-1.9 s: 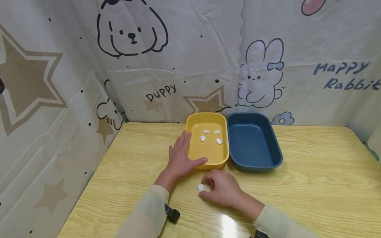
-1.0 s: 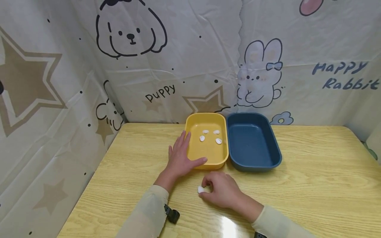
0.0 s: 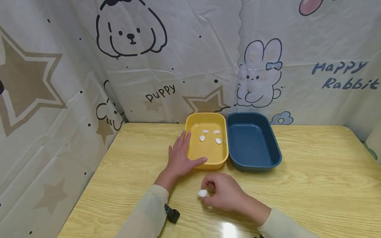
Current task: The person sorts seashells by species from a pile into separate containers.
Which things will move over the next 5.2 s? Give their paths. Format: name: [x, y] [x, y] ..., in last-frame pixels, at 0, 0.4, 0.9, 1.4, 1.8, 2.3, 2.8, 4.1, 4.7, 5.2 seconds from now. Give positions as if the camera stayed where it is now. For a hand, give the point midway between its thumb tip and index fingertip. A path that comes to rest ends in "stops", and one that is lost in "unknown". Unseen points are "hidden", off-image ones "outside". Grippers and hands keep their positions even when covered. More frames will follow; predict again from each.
white seashell: [202, 193] [207, 185] [212, 157] [211, 136] [212, 130] [210, 130] [210, 143] stops
right hand: [203, 193] [208, 185] [212, 158] [212, 138] [212, 131] [210, 131] [210, 130] [231, 178] [232, 184] [233, 187]

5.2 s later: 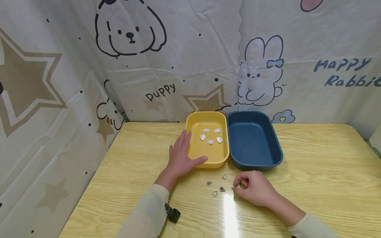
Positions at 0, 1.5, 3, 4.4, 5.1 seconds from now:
small dark brown seashell: [233, 187] [241, 130] hidden [239, 141] [239, 141]
right hand: [234, 186] [241, 130] [237, 138] [222, 186] [220, 188]

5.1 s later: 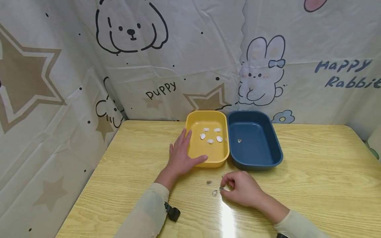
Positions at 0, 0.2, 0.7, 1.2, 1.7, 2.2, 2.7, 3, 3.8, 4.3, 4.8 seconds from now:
small dark seashell with white inside: [221, 188] [222, 188] [224, 186] [230, 168] [247, 134] [251, 126] [254, 126] [252, 133] [243, 143] stops
right hand: [221, 187] [221, 188] [223, 186] [229, 168] [245, 137] [249, 127] [252, 126] [253, 126] [244, 143] [234, 167] [225, 181]

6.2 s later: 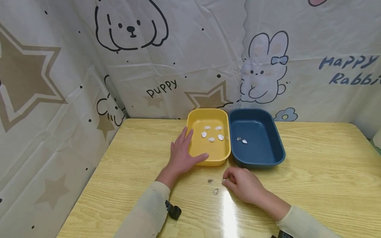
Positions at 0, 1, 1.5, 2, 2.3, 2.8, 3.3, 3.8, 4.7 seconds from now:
small gray seashell: [224, 180] [242, 151] [250, 129] [250, 126] [250, 126] [249, 127] [249, 130] [249, 133] [249, 133]
right hand: [222, 179] [240, 152] [249, 130] [249, 126] [249, 127] [249, 127] [246, 130] [237, 153] [216, 186]

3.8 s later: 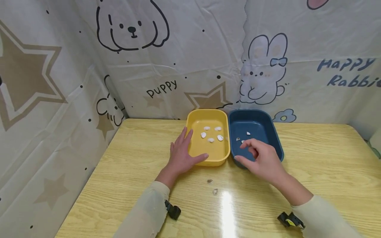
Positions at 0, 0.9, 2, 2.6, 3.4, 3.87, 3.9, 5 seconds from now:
small gray and cream seashell: [215, 191] [215, 191] [216, 194] [217, 194] [227, 176] [247, 151] [248, 150] [256, 127]
right hand: [236, 153] [216, 186] [214, 194] [213, 194] [226, 176] [245, 153] [246, 152] [255, 126]

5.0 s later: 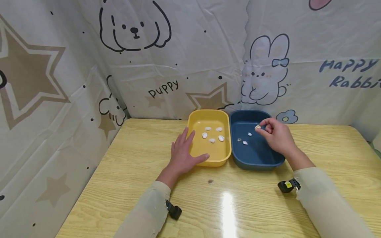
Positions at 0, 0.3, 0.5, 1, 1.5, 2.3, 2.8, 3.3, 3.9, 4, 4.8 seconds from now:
small gray and cream seashell: [258, 128] [254, 137] [251, 144] stops
small brown seashell: [210, 181] [210, 181] [210, 181] [210, 181] [210, 181] [210, 181] [210, 181] [206, 183] [208, 186] [208, 186] [236, 166]
right hand: [257, 127] [256, 127] [256, 127] [251, 133] [231, 159] [212, 181] [209, 189] [206, 183] [207, 185] [207, 186] [236, 166]

